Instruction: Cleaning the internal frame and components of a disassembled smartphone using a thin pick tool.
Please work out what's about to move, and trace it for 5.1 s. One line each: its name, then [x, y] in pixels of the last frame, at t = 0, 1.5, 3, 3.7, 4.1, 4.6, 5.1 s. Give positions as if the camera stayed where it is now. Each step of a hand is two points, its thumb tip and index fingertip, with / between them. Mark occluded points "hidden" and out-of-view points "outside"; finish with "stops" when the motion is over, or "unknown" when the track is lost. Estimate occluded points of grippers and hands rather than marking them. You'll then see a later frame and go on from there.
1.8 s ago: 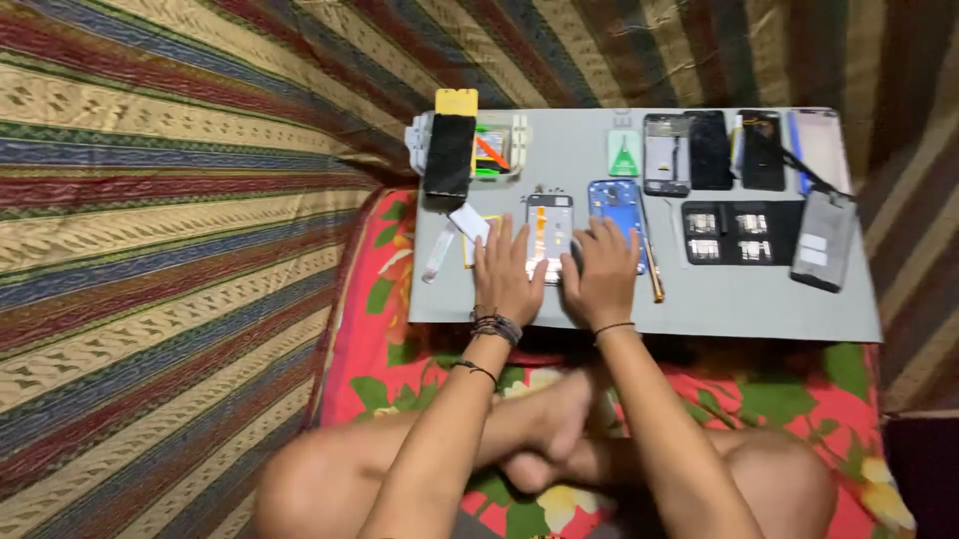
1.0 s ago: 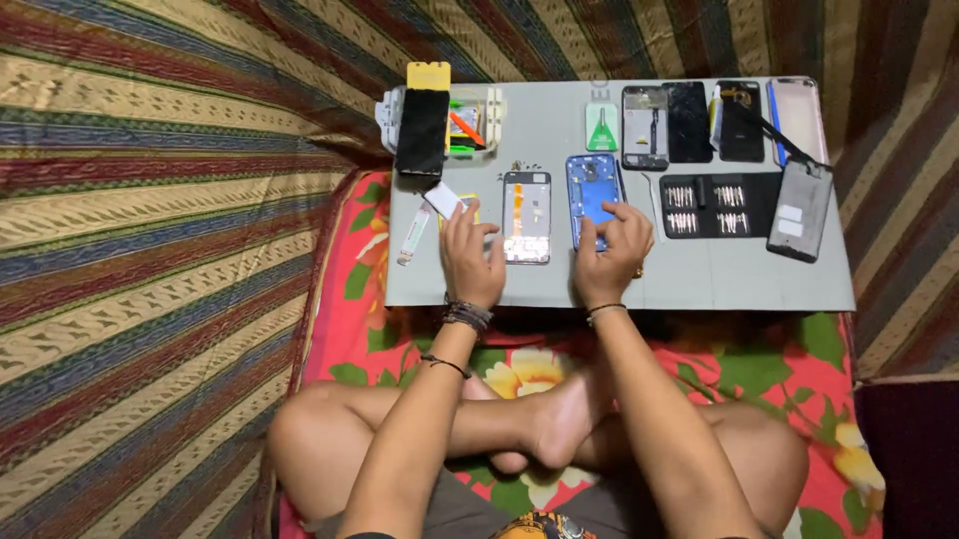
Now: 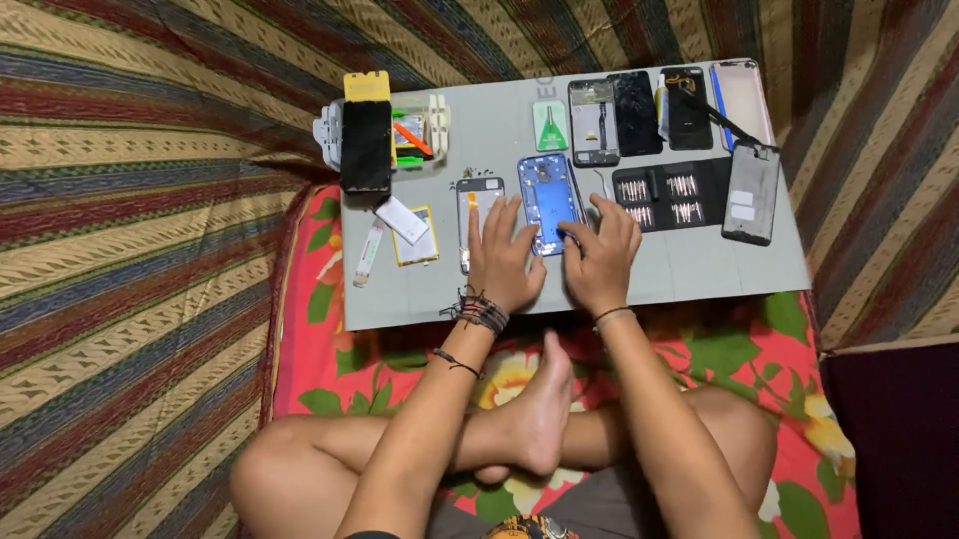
left hand: [539, 255]/[536, 229] [555, 220]/[549, 222] [555, 234]/[553, 231] [559, 232]/[556, 230] [562, 221]/[560, 219] [513, 244]/[517, 244] [508, 268]/[514, 269]
right hand: [569, 237]/[564, 227] [591, 228]/[594, 224] [599, 228]/[597, 227] [600, 226]/[598, 226] [626, 227]/[609, 223] [596, 228]/[592, 226] [591, 237]/[593, 227]

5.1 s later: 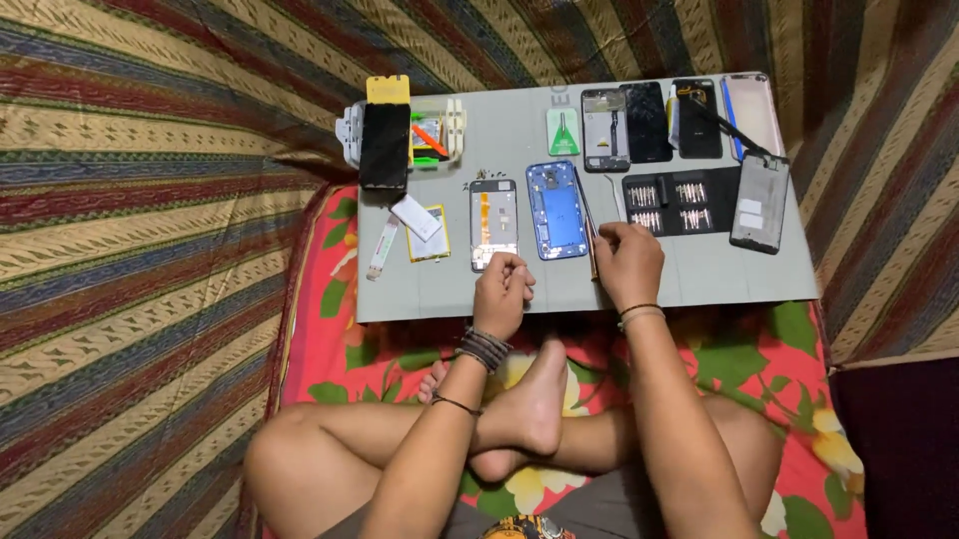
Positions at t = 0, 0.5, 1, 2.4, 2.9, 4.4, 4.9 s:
thin blue-handled paintbrush: [589, 216] [596, 221] [642, 292] [584, 412] [616, 384] [607, 430] [593, 418]
left hand: [518, 267]/[524, 269] [507, 262]/[514, 266] [491, 266]/[495, 267] [490, 341]/[499, 339] [500, 340]/[511, 339] [511, 346]/[522, 345] [500, 340]/[511, 337]
right hand: [600, 240]/[603, 231] [610, 246]/[612, 228] [606, 274]/[612, 272] [557, 376]/[548, 370] [550, 356]/[549, 345] [539, 359]/[533, 361] [532, 355]/[527, 353]

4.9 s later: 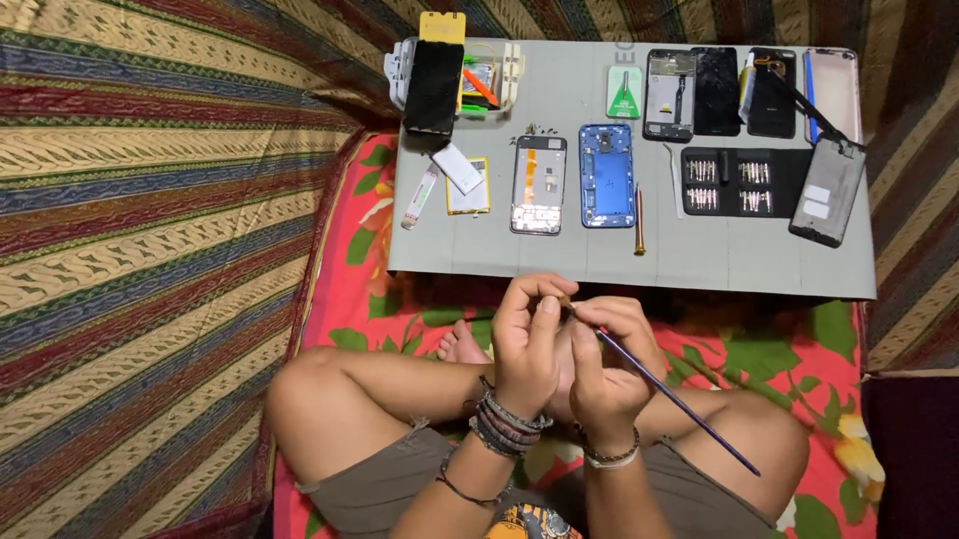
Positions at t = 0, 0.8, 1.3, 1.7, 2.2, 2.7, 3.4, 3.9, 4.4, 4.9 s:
thin blue-handled paintbrush: [659, 386] [655, 397] [655, 408] [657, 403] [670, 394] [674, 397] [689, 395] [657, 415] [676, 416] [653, 392]
left hand: [549, 299]/[561, 298] [552, 301]/[560, 305] [561, 307]/[569, 307] [558, 296]/[568, 298] [549, 305]/[563, 305] [559, 305]/[572, 306] [533, 310]/[545, 314] [546, 308]/[565, 312] [545, 301]/[562, 303] [535, 293]/[551, 304]
right hand: [584, 318]/[579, 316] [572, 326]/[575, 319] [572, 319]/[574, 319] [584, 320]/[586, 321] [595, 320]/[584, 318] [589, 326]/[589, 321] [592, 334]/[592, 333] [575, 327]/[570, 330] [581, 329]/[581, 329] [564, 319]/[568, 318]

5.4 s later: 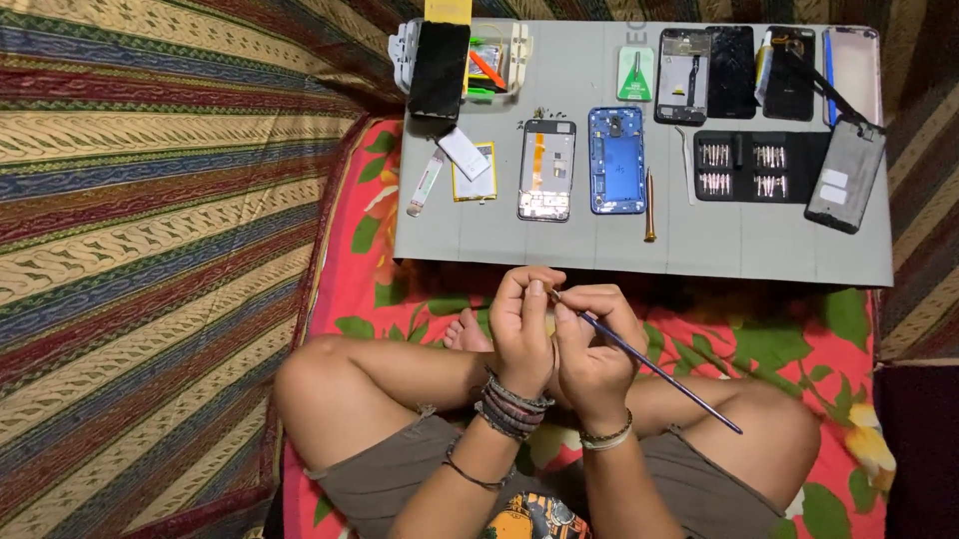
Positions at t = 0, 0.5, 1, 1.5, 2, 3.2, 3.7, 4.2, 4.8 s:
thin blue-handled paintbrush: [644, 359] [719, 227] [667, 171] [663, 178] stops
gold precision screwdriver: [650, 205] [650, 205] [650, 205] [663, 201] [670, 191] [549, 297] [566, 297] [571, 298] [575, 304]
left hand: [534, 279]/[550, 287] [529, 231]/[546, 232] [590, 214]/[602, 219] [586, 212]/[597, 216] [571, 209]/[584, 210] [499, 268]/[508, 264] [513, 272]/[520, 268] [520, 269]/[528, 268] [524, 278]/[534, 278]
right hand: [560, 299]/[565, 299] [658, 242]/[669, 218] [672, 219]/[674, 212] [634, 229]/[650, 218] [664, 225]/[668, 207] [556, 304]/[562, 289] [572, 303]/[574, 298] [576, 301]/[576, 299] [572, 309]/[572, 307]

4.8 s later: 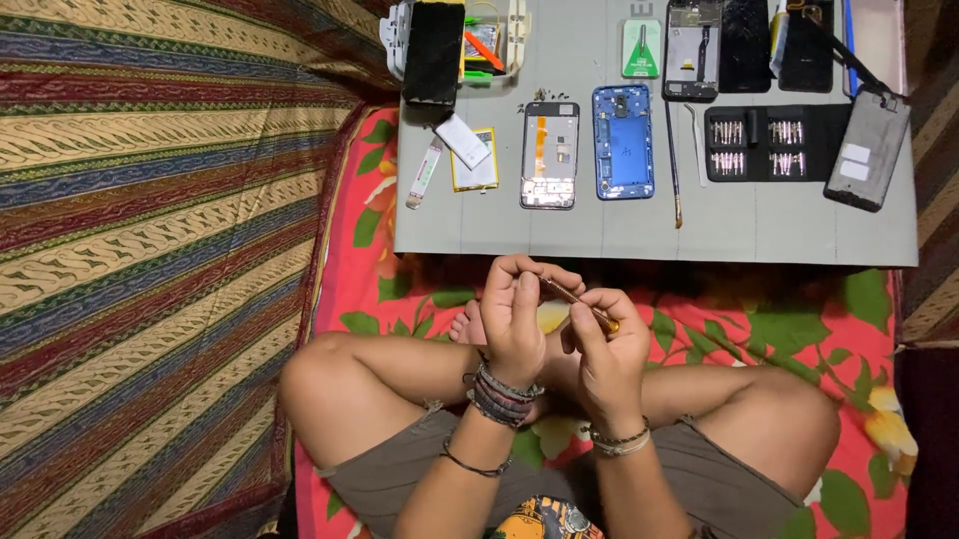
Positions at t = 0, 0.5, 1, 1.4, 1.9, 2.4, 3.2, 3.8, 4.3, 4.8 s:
gold precision screwdriver: [578, 302] [579, 304] [580, 303] [580, 299] [585, 275] [620, 218] [594, 191] [588, 193] [588, 194] [568, 181]
left hand: [526, 273]/[536, 272] [532, 277]/[536, 275] [541, 281]/[546, 276] [553, 281]/[554, 273] [562, 255]/[555, 253] [504, 214]/[496, 197] [535, 211]/[519, 179] stops
right hand: [577, 302]/[577, 299] [579, 303]/[576, 301] [580, 303]/[576, 303] [578, 300]/[574, 292] [582, 276]/[574, 259] [619, 215]/[615, 209] [582, 189]/[583, 185] [576, 190]/[579, 186] [576, 190]/[576, 186] [556, 190]/[556, 182]

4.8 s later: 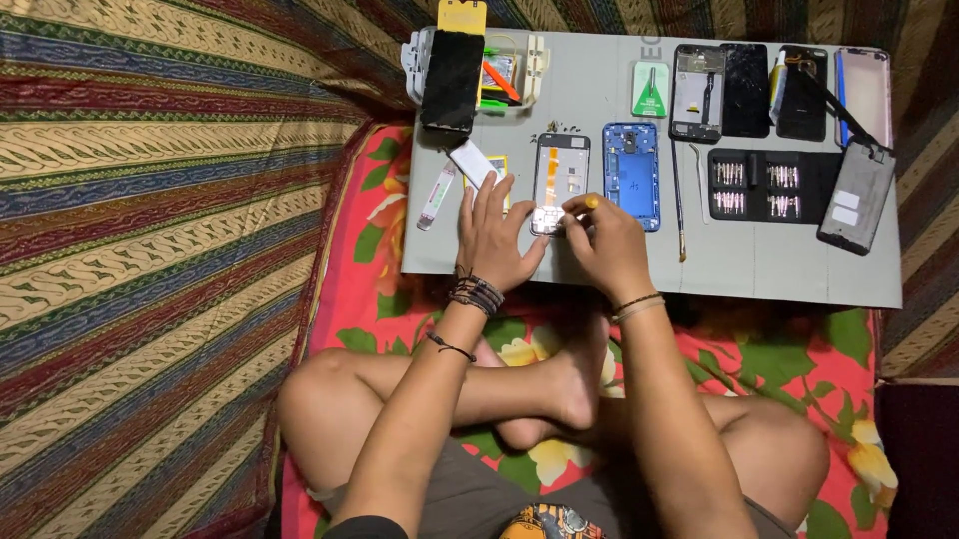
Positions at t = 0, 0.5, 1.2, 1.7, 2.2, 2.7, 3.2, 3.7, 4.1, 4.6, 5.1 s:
gold precision screwdriver: [578, 210] [581, 206] [605, 221] stops
right hand: [567, 218]/[567, 210] [573, 217]/[568, 210] [592, 225]/[591, 213] [590, 223]/[589, 212] [592, 222]/[590, 211] [590, 222]/[589, 212] [591, 221]/[590, 211] stops

